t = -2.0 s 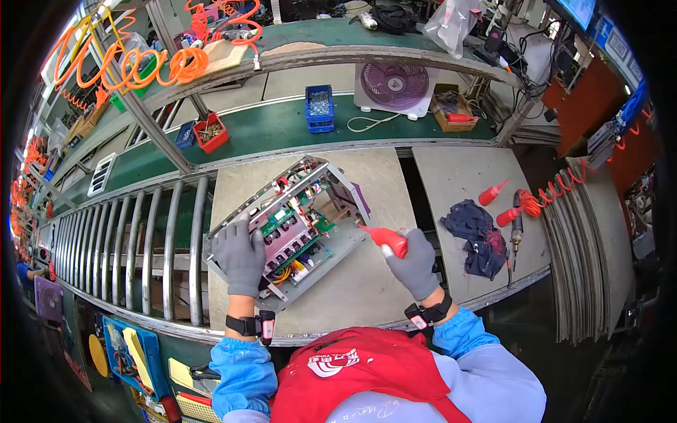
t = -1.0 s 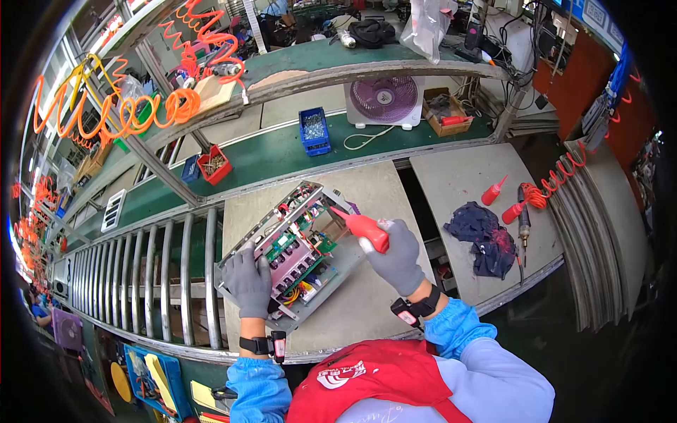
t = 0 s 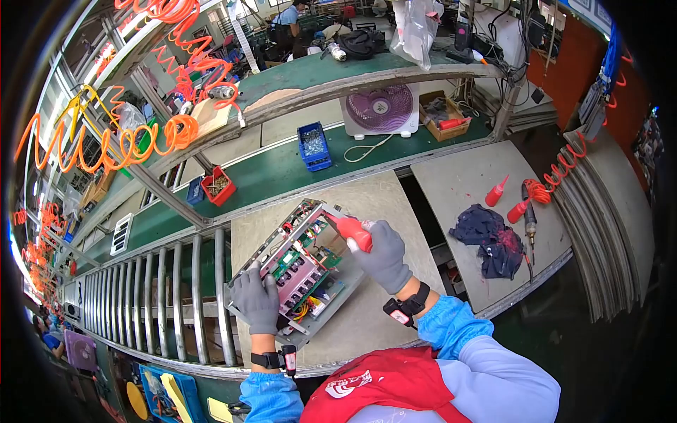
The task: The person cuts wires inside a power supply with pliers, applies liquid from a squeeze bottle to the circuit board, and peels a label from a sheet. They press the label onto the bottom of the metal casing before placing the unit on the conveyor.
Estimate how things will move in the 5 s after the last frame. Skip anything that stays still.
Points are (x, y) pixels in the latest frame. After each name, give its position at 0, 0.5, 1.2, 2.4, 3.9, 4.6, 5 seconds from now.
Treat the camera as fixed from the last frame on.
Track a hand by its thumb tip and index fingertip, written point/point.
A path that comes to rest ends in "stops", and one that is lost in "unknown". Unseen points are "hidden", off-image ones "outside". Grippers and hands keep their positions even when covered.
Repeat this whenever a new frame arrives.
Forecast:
red squeeze bottle: (352, 231) (365, 235) (351, 251) (364, 239) (357, 285) (343, 306) (340, 307)
right hand: (351, 241)/(364, 225) (362, 244)/(379, 228) (348, 256)/(360, 241) (365, 240)/(377, 231) (356, 288)/(365, 274) (342, 312)/(348, 295) (341, 313)/(345, 298)

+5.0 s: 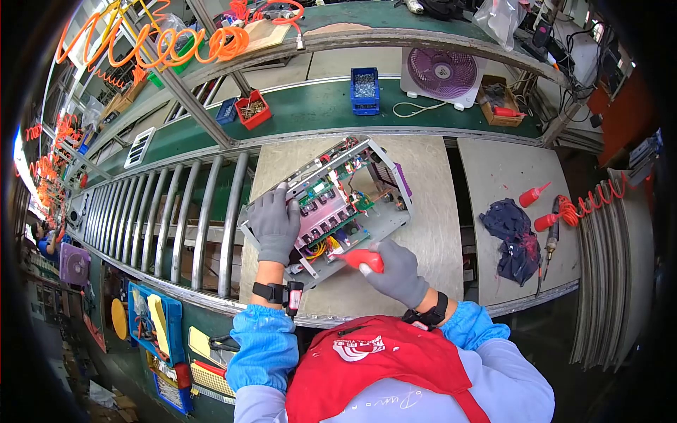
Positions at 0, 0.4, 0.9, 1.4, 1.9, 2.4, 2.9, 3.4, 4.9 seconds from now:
red squeeze bottle: (363, 259) (367, 257) (371, 254) (361, 245) (360, 226) (350, 226) (344, 239) (347, 252) (379, 253)
right hand: (363, 266)/(371, 251) (366, 264)/(376, 250) (369, 260)/(379, 246) (359, 251)/(367, 236) (358, 226)/(368, 212) (351, 226)/(356, 213) (343, 244)/(345, 228) (348, 258)/(354, 246) (380, 265)/(388, 244)

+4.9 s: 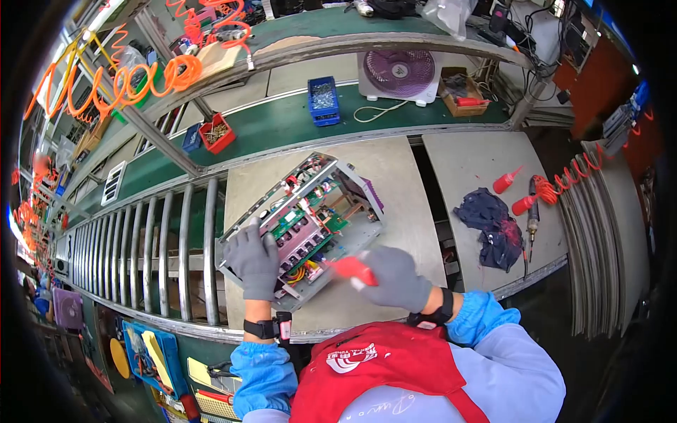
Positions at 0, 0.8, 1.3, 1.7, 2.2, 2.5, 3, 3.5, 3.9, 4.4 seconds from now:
open metal power supply unit: (300, 229) (304, 225) (303, 226) (306, 225) (304, 225) (304, 227) (308, 227) (316, 226) stops
red squeeze bottle: (352, 270) (371, 221) (376, 228) (372, 223) (355, 219) (377, 218) (404, 200) (385, 186) stops
left hand: (268, 236)/(255, 219) (269, 231)/(257, 214) (268, 231)/(257, 214) (270, 232)/(257, 215) (271, 234)/(259, 218) (271, 234)/(259, 217) (277, 241)/(263, 224) (279, 236)/(263, 220) stops
right hand: (355, 281)/(359, 261) (373, 232)/(375, 222) (375, 235)/(382, 220) (370, 233)/(383, 215) (354, 227)/(362, 210) (375, 226)/(388, 205) (401, 209)/(420, 189) (381, 194)/(397, 178) (379, 190)/(394, 174) (382, 188)/(397, 172)

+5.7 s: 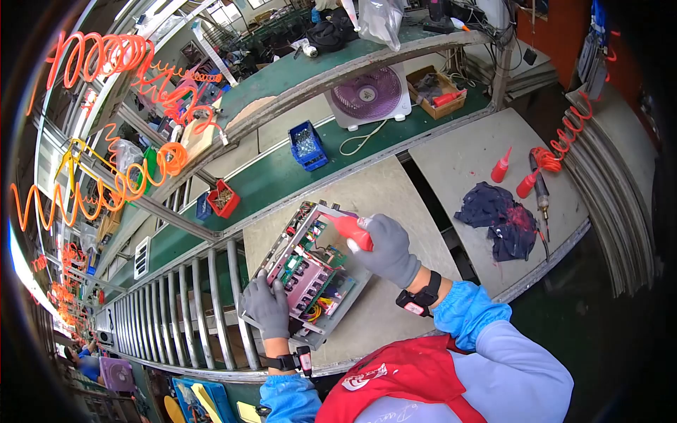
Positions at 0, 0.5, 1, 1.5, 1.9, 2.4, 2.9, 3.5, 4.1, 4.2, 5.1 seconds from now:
open metal power supply unit: (307, 273) (311, 275) (330, 295) (334, 296) (350, 290) (377, 289) (374, 290) stops
red squeeze bottle: (352, 231) (394, 232) (431, 253) (405, 268) (430, 245) (452, 238) stops
left hand: (277, 283)/(263, 272) (285, 295)/(275, 283) (303, 325)/(291, 308) (294, 309)/(288, 302) (306, 310)/(298, 302) (325, 320)/(317, 310) stops
right hand: (352, 241)/(361, 223) (399, 239)/(413, 221) (440, 260)/(451, 239) (401, 275)/(422, 252) (428, 256)/(438, 228) (451, 247)/(457, 225) stops

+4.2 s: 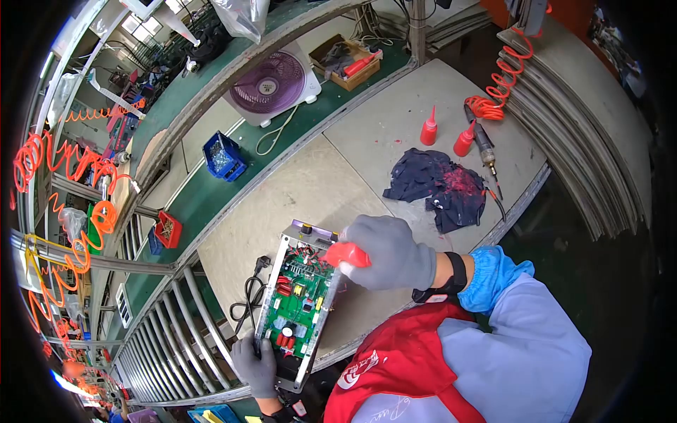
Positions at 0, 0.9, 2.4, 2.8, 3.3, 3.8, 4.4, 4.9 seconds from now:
open metal power supply unit: (299, 302) (298, 303) (285, 333) (285, 332) (289, 333) (290, 332) (295, 328) (296, 328)
red squeeze bottle: (346, 256) (347, 253) (329, 325) (324, 319) (319, 303) (321, 299) (324, 309) (329, 304)
left hand: (265, 342)/(252, 333) (265, 341)/(253, 332) (282, 365)/(266, 351) (286, 366)/(269, 353) (291, 369)/(277, 356) (289, 366)/(275, 354) stops
right hand: (348, 263)/(348, 242) (347, 263)/(350, 239) (336, 329)/(330, 323) (331, 325)/(322, 315) (323, 308)/(319, 294) (324, 305)/(320, 288) (328, 315)/(323, 301) (332, 310)/(332, 295)

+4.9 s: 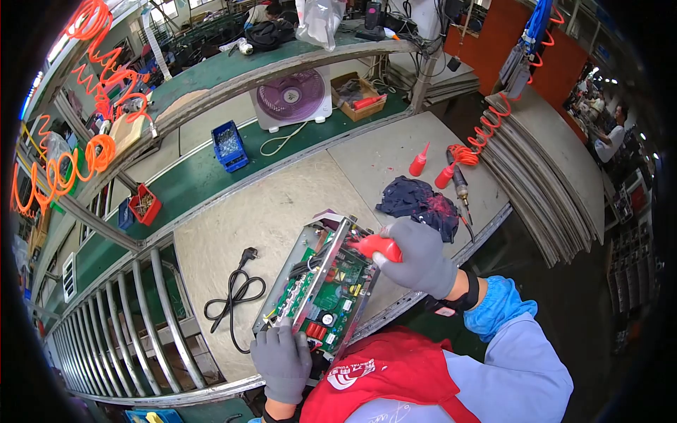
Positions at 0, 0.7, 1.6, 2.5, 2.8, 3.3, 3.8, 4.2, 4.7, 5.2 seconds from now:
open metal power supply unit: (319, 293) (319, 292) (320, 293) (325, 290) (325, 290) (327, 288) (337, 289) (305, 286) (328, 290) (328, 306)
red squeeze bottle: (379, 247) (372, 251) (383, 250) (378, 261) (380, 263) (429, 229) (443, 222) (467, 230) (456, 249) (434, 311)
left hand: (301, 336)/(287, 320) (301, 336)/(287, 320) (302, 337)/(288, 320) (296, 334)/(286, 320) (296, 334)/(286, 319) (301, 335)/(290, 321) (308, 341)/(301, 327) (267, 317)/(264, 302) (308, 349)/(310, 342) (327, 366)/(326, 360)
right hand: (379, 255)/(385, 237) (375, 262)/(377, 242) (382, 259)/(391, 239) (379, 276)/(386, 254) (381, 278)/(387, 256) (434, 236)/(446, 212) (455, 223)/(453, 213) (478, 231)/(474, 223) (465, 253)/(468, 233) (432, 318)/(443, 301)

